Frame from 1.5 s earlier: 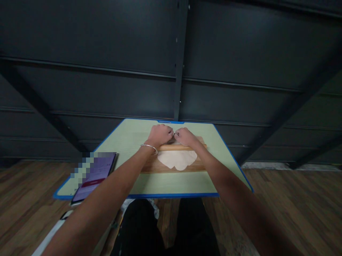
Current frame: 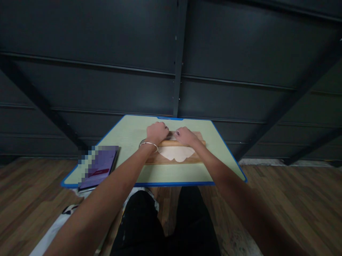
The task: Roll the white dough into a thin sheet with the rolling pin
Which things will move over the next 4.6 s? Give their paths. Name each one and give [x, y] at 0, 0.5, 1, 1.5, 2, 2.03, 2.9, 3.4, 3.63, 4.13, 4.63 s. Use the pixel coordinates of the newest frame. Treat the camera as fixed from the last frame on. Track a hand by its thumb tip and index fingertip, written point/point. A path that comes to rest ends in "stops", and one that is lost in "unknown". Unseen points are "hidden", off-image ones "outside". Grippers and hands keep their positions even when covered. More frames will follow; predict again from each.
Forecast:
left hand: [165, 128]/[163, 130] [165, 130]/[161, 130] [165, 132]/[162, 132] [165, 133]/[162, 134] [165, 135]/[162, 136] [165, 135]/[163, 136] [166, 134]/[164, 137] [167, 136]/[164, 138] [166, 136]/[163, 138] stops
right hand: [174, 133]/[177, 137] [177, 133]/[177, 134] [177, 134]/[179, 135] [179, 135]/[178, 135] [180, 135]/[178, 136] [180, 135]/[178, 136] [183, 133]/[181, 136] [183, 134]/[181, 137] [184, 134]/[181, 136] stops

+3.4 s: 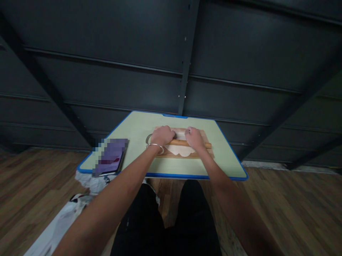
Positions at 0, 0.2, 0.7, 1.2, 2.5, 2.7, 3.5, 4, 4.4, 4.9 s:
wooden rolling pin: [182, 143] [182, 143] [182, 144] [183, 145] [182, 148] stops
left hand: [172, 132]/[169, 134] [171, 132]/[168, 134] [172, 133]/[167, 135] [172, 135]/[167, 137] [170, 142]/[169, 145] [169, 144]/[169, 147] [169, 146]/[169, 149] [171, 147]/[169, 150] [170, 148]/[169, 151] [171, 144]/[169, 146]
right hand: [188, 131]/[185, 134] [188, 131]/[185, 133] [187, 132]/[185, 136] [189, 133]/[186, 137] [190, 132]/[191, 137] [190, 132]/[192, 137] [190, 133]/[192, 138] [190, 135]/[192, 141] [189, 139]/[191, 143] [192, 132]/[194, 138]

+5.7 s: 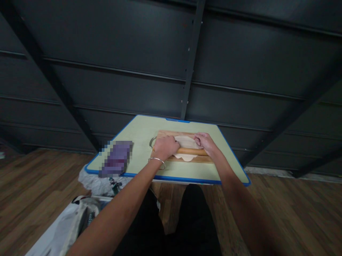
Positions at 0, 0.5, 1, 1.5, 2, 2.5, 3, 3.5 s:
wooden rolling pin: [184, 151] [184, 150] [189, 147] [197, 134] stops
left hand: [175, 143]/[171, 143] [175, 139]/[172, 140] [176, 125]/[175, 130] [175, 114]/[173, 122] [186, 134]/[181, 135] [184, 136]/[182, 138] [185, 135]/[183, 136] [187, 132]/[184, 134]
right hand: [192, 134]/[196, 140] [180, 145]/[189, 148] [180, 148]/[188, 150] [191, 126]/[193, 132] [190, 126]/[192, 132] [192, 125]/[193, 131] stops

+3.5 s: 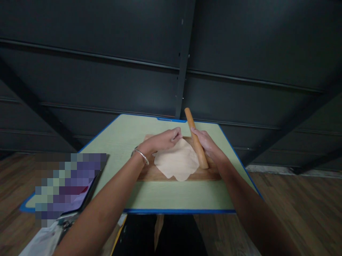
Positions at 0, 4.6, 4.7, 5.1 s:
left hand: [182, 137]/[178, 140] [177, 136]/[174, 138] [174, 136]/[172, 138] [174, 140]/[166, 149]

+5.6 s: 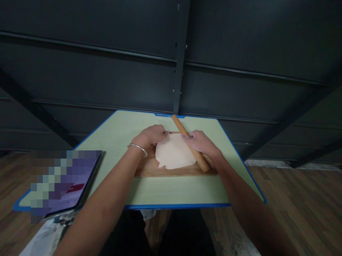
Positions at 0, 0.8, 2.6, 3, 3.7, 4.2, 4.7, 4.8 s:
wooden rolling pin: [190, 143] [192, 146] [174, 150] [172, 148] [170, 147] [167, 147] [163, 148] [162, 148]
left hand: [169, 136]/[163, 142] [183, 132]/[186, 127] [179, 129]/[184, 125] [171, 130]/[179, 125] [156, 133]/[160, 130] [148, 136]/[152, 133] [146, 139]/[148, 136] [145, 140]/[146, 138]
right hand: [181, 136]/[188, 144] [186, 136]/[193, 146] [142, 156]/[149, 160] [153, 142]/[156, 148] [170, 143]/[173, 146] stops

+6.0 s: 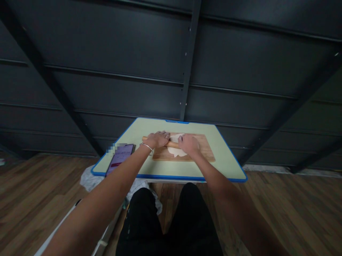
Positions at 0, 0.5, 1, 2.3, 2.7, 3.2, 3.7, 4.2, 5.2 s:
right hand: [180, 137]/[182, 141] [181, 132]/[182, 136] [179, 132]/[182, 136] [177, 134]/[177, 136] [181, 133]/[182, 136] [182, 133]/[184, 135] [180, 132]/[184, 129] [177, 131]/[178, 133] [179, 132]/[180, 134]

